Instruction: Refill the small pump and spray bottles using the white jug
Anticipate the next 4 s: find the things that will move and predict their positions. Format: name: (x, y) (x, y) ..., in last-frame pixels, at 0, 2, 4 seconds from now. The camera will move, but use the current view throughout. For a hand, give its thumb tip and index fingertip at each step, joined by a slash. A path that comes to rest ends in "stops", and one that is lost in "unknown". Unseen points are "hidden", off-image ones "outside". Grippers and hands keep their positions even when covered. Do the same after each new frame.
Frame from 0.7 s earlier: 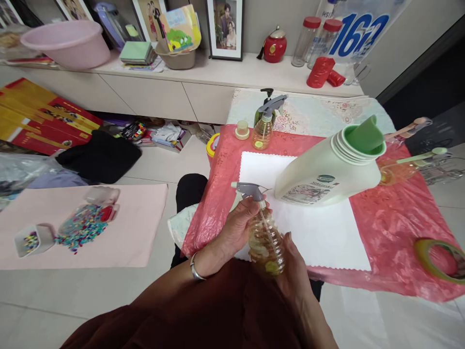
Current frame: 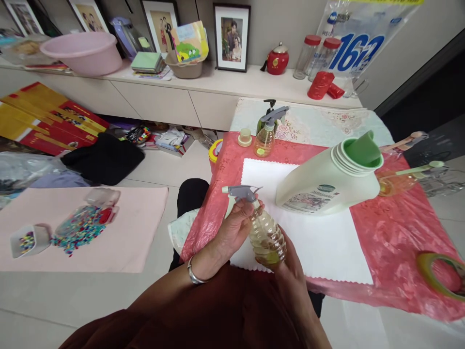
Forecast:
ribbed yellow spray bottle: (266, 236) (320, 127) (294, 133)
right hand: (278, 256)/(277, 230) (356, 102)/(357, 103) (387, 176)/(392, 175)

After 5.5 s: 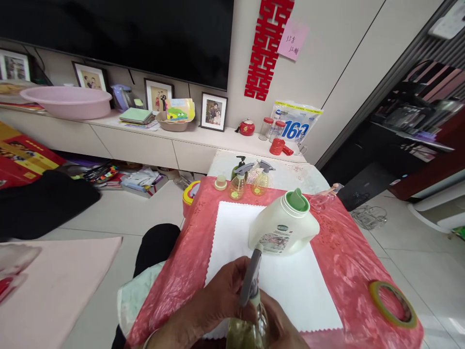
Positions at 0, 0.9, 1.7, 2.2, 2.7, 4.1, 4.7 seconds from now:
round yellow spray bottle: (247, 330) (334, 281) (332, 203) (326, 202) (327, 197) (345, 201) (274, 290)
grey spray head with pale green trigger: (251, 278) (215, 228) (220, 239) (220, 238) (220, 238) (218, 237) (205, 221)
left hand: (260, 326)/(255, 284) (221, 238)/(223, 229) (223, 253)/(228, 241) (224, 253)/(228, 242) (224, 253)/(228, 241) (223, 248)/(226, 238) (212, 231)/(213, 229)
right hand: outside/(247, 291) (336, 284)/(342, 252) (337, 208)/(332, 183) (343, 204)/(325, 182) (345, 201)/(320, 182) (355, 210)/(351, 182) (273, 301)/(275, 264)

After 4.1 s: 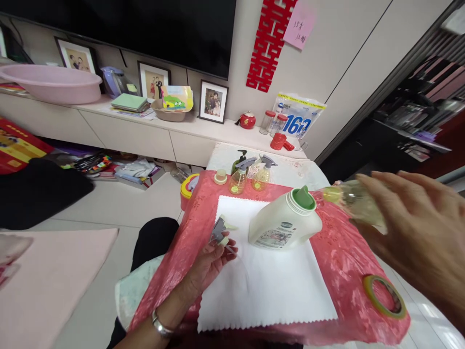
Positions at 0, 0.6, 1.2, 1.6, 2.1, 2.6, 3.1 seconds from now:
round yellow spray bottle: (356, 201) (275, 284) (262, 285) (255, 286) (257, 290) (255, 295) (256, 290)
grey spray head with pale green trigger: (219, 232) (207, 216) (226, 228) (236, 238) (237, 240) (241, 243) (235, 239)
left hand: (224, 243)/(227, 233) (214, 226)/(215, 224) (235, 247)/(236, 232) (244, 259)/(246, 244) (247, 262)/(249, 247) (246, 265)/(252, 253) (241, 258)/(245, 246)
right hand: (366, 210)/(364, 181) (273, 294)/(277, 259) (254, 296)/(264, 257) (249, 297)/(260, 257) (254, 296)/(265, 262) (264, 293)/(257, 268) (276, 269)/(258, 267)

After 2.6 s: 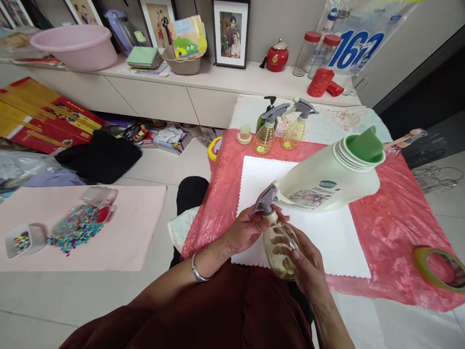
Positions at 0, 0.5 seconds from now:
left hand: (273, 222)/(279, 212) (267, 215)/(271, 205)
right hand: (291, 248)/(283, 225) (305, 229)/(284, 224)

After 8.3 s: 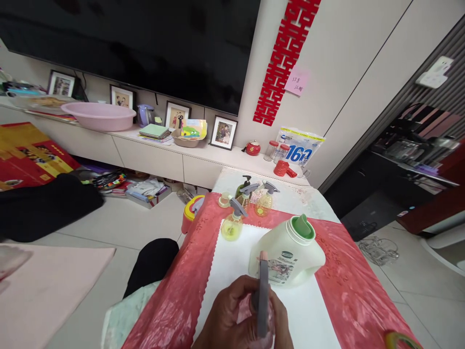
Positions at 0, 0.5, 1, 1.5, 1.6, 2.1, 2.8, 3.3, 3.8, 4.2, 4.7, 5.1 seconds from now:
clear pink spray bottle: (254, 318) (250, 312) (300, 269) (339, 235) (336, 233) (333, 228) (340, 222) (347, 215) (350, 211) (353, 211) (357, 297) (281, 320)
grey spray head with pink trigger: (263, 289) (258, 295) (216, 242) (222, 262) (223, 264) (223, 262) (223, 263) (223, 263) (223, 262) (223, 263) (209, 246) (203, 242)
left hand: (271, 325)/(268, 298) (229, 218)/(241, 219) (220, 254)/(223, 244) (227, 278)/(230, 265) (227, 278)/(230, 266) (227, 279)/(229, 266) (227, 281)/(230, 268) (228, 279)/(231, 267) (228, 279)/(231, 270) (228, 279)/(231, 266) (214, 251)/(213, 249) (208, 248)/(208, 246)

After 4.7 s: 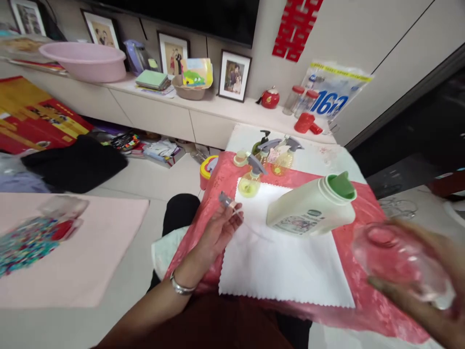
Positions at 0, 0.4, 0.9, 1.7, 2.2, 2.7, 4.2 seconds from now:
clear pink spray bottle: (400, 260) (296, 263) (277, 264) (271, 268) (271, 268) (269, 269) (263, 279)
grey spray head with pink trigger: (227, 202) (221, 199) (241, 213) (248, 218) (251, 223) (254, 224) (258, 227)
left hand: (233, 207)/(231, 204) (227, 204)/(226, 202) (251, 228)/(250, 215) (255, 237)/(257, 223) (259, 243)/(263, 230) (261, 242)/(264, 233) (264, 239)/(264, 235)
right hand: (369, 263)/(384, 217) (293, 269)/(297, 242) (270, 271)/(279, 238) (267, 274)/(275, 244) (268, 275)/(277, 244) (265, 272)/(275, 244) (265, 275)/(265, 251)

